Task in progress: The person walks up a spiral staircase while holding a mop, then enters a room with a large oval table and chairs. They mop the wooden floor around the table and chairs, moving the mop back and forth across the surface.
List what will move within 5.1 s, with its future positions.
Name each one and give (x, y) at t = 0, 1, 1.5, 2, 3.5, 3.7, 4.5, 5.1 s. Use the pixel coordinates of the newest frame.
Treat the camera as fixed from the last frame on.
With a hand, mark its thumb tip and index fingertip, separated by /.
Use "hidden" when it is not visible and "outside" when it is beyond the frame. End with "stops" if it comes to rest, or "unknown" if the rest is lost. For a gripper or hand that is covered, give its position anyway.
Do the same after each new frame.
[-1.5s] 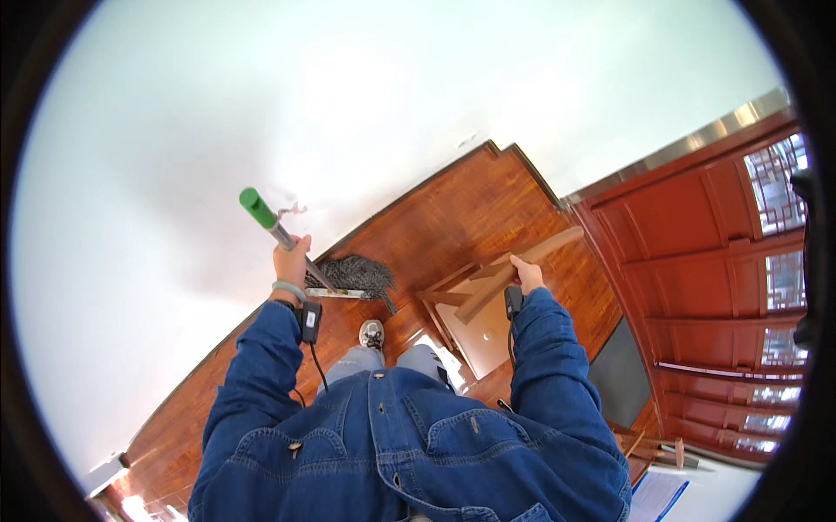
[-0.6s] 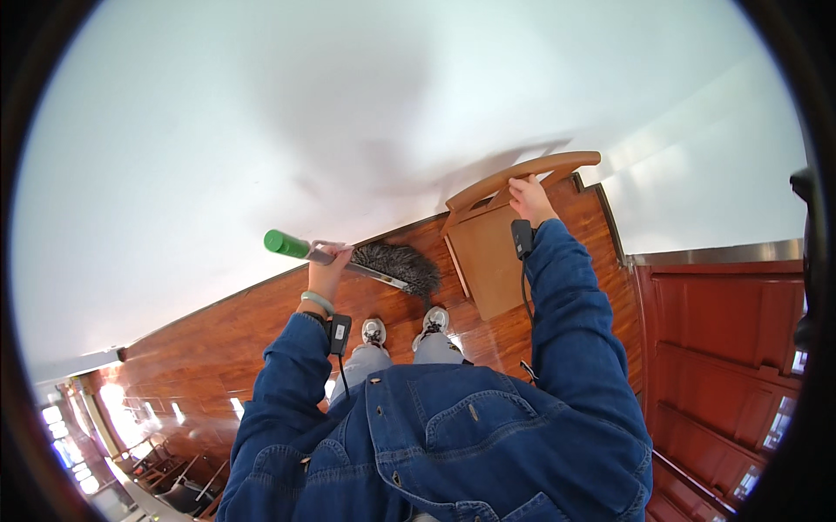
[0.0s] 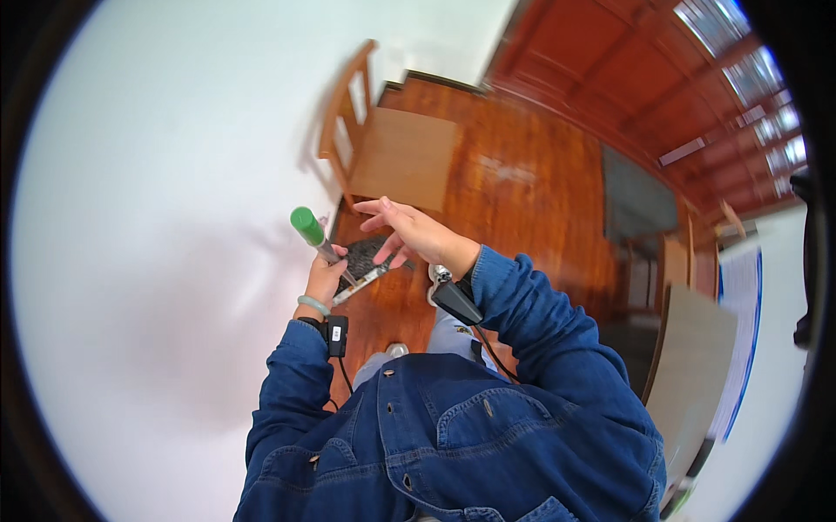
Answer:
gray string mop with green-tipped handle: (342, 270) (462, 396) (513, 398) (581, 300) (499, 396) (465, 425) (418, 367) (371, 385)
left hand: (346, 262)/(344, 251) (462, 422)/(463, 423) (499, 428)/(496, 428) (557, 339)/(557, 329) (440, 437)/(434, 430) (425, 465)/(419, 464) (445, 391)/(445, 391) (404, 395)/(403, 397)
right hand: (384, 199)/(361, 211) (460, 503)/(472, 486) (478, 467)/(488, 459) (555, 355)/(561, 350) (422, 467)/(439, 459) (398, 517)/(417, 510) (453, 468)/(458, 468) (429, 478)/(432, 470)

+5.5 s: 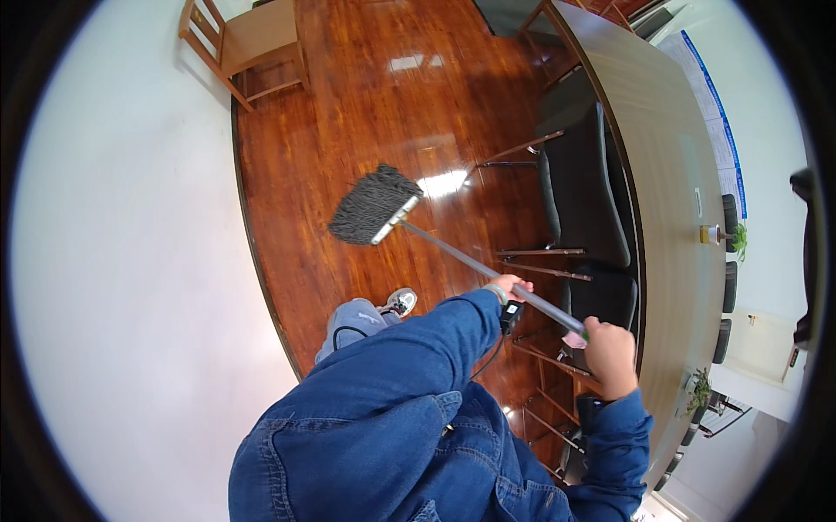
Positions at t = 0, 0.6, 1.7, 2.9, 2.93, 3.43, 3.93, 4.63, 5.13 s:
gray string mop with green-tipped handle: (451, 251) (332, 272) (517, 321) (531, 258) (531, 260) (439, 353) (455, 355) (494, 416) (510, 404)
left hand: (518, 279)/(522, 279) (400, 261)/(401, 262) (520, 352)/(517, 354) (456, 275)/(450, 277) (456, 280)/(449, 282) (431, 377)/(424, 381) (448, 385)/(448, 388) (454, 435)/(452, 435) (466, 425)/(465, 424)
right hand: (583, 335)/(594, 332) (458, 310)/(464, 290) (530, 432)/(539, 425) (462, 316)/(480, 308) (456, 323)/(474, 314) (407, 469)/(423, 451) (464, 479)/(469, 465) (436, 504)/(453, 494) (454, 497)/(469, 486)

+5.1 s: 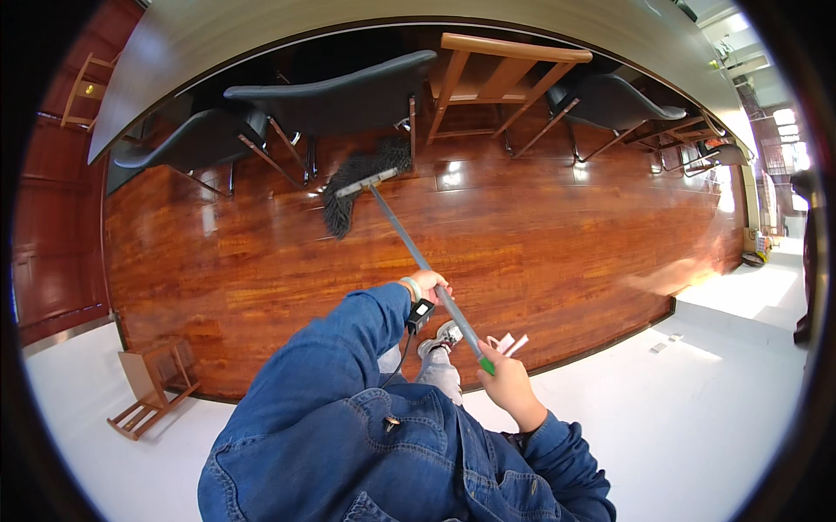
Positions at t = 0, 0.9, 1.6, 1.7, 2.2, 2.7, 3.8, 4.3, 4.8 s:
gray string mop with green-tipped handle: (404, 236) (393, 153) (468, 261) (444, 271) (357, 384) (462, 355) (517, 377) (558, 286) (579, 195)
left hand: (445, 282)/(445, 281) (352, 299)/(354, 298) (509, 225)/(515, 228) (487, 228)/(491, 231) (396, 350)/(398, 351) (491, 298)/(497, 301) (517, 322)/(520, 320) (570, 245)/(571, 246) (610, 212)/(605, 216)
right hand: (481, 372)/(481, 342) (422, 226)/(423, 207) (628, 244)/(606, 243) (600, 245)/(576, 246) (463, 374)/(439, 371) (565, 299)/(547, 302) (607, 311)/(594, 313) (658, 248)/(650, 240) (655, 251)/(652, 239)

